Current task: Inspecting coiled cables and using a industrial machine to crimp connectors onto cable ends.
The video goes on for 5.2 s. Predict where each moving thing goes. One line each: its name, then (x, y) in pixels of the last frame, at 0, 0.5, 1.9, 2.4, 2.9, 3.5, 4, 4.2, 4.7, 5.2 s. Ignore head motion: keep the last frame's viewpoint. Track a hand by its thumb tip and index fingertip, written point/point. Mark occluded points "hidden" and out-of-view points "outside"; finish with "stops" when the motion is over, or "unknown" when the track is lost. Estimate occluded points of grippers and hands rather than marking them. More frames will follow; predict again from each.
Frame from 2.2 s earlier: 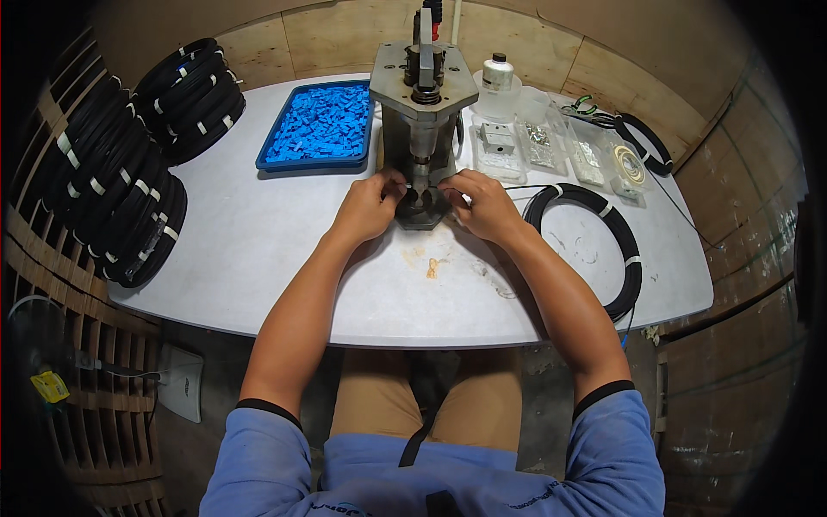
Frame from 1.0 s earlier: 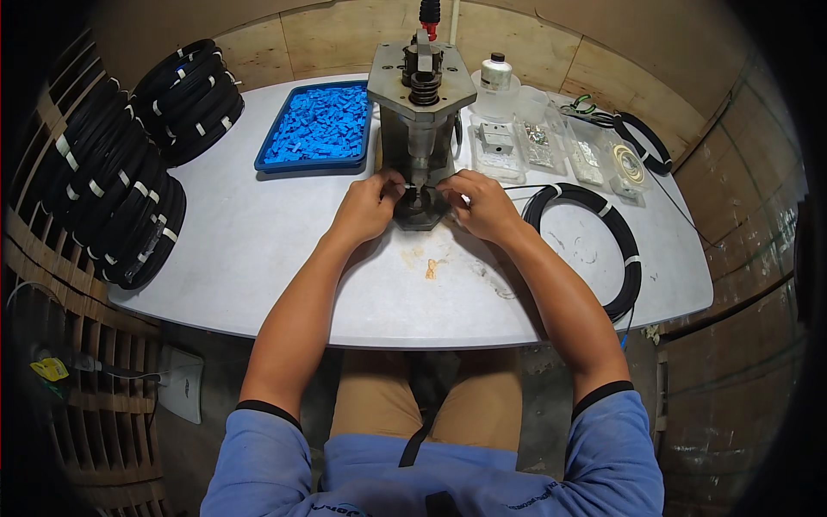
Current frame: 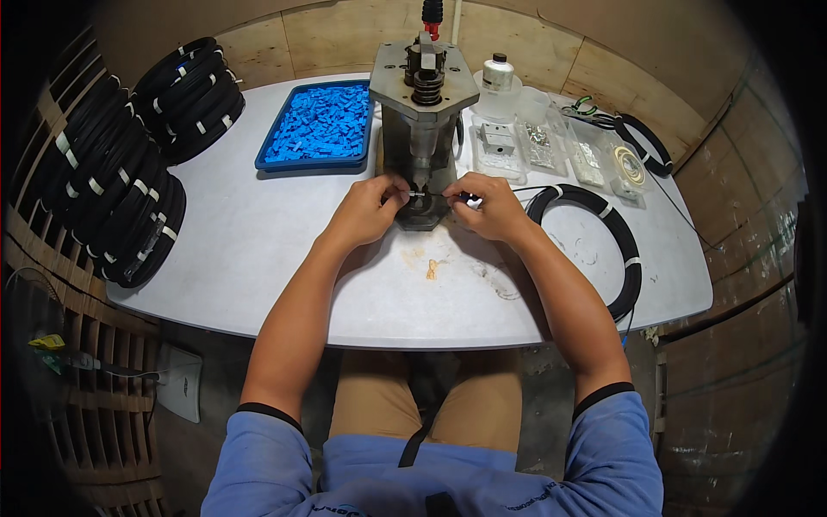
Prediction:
left hand: (402, 196)/(403, 192) (407, 209)/(405, 203) (407, 210)/(405, 201) (408, 210)/(405, 201) (407, 211)/(404, 201) (407, 213)/(403, 202) (408, 211)/(404, 201) stops

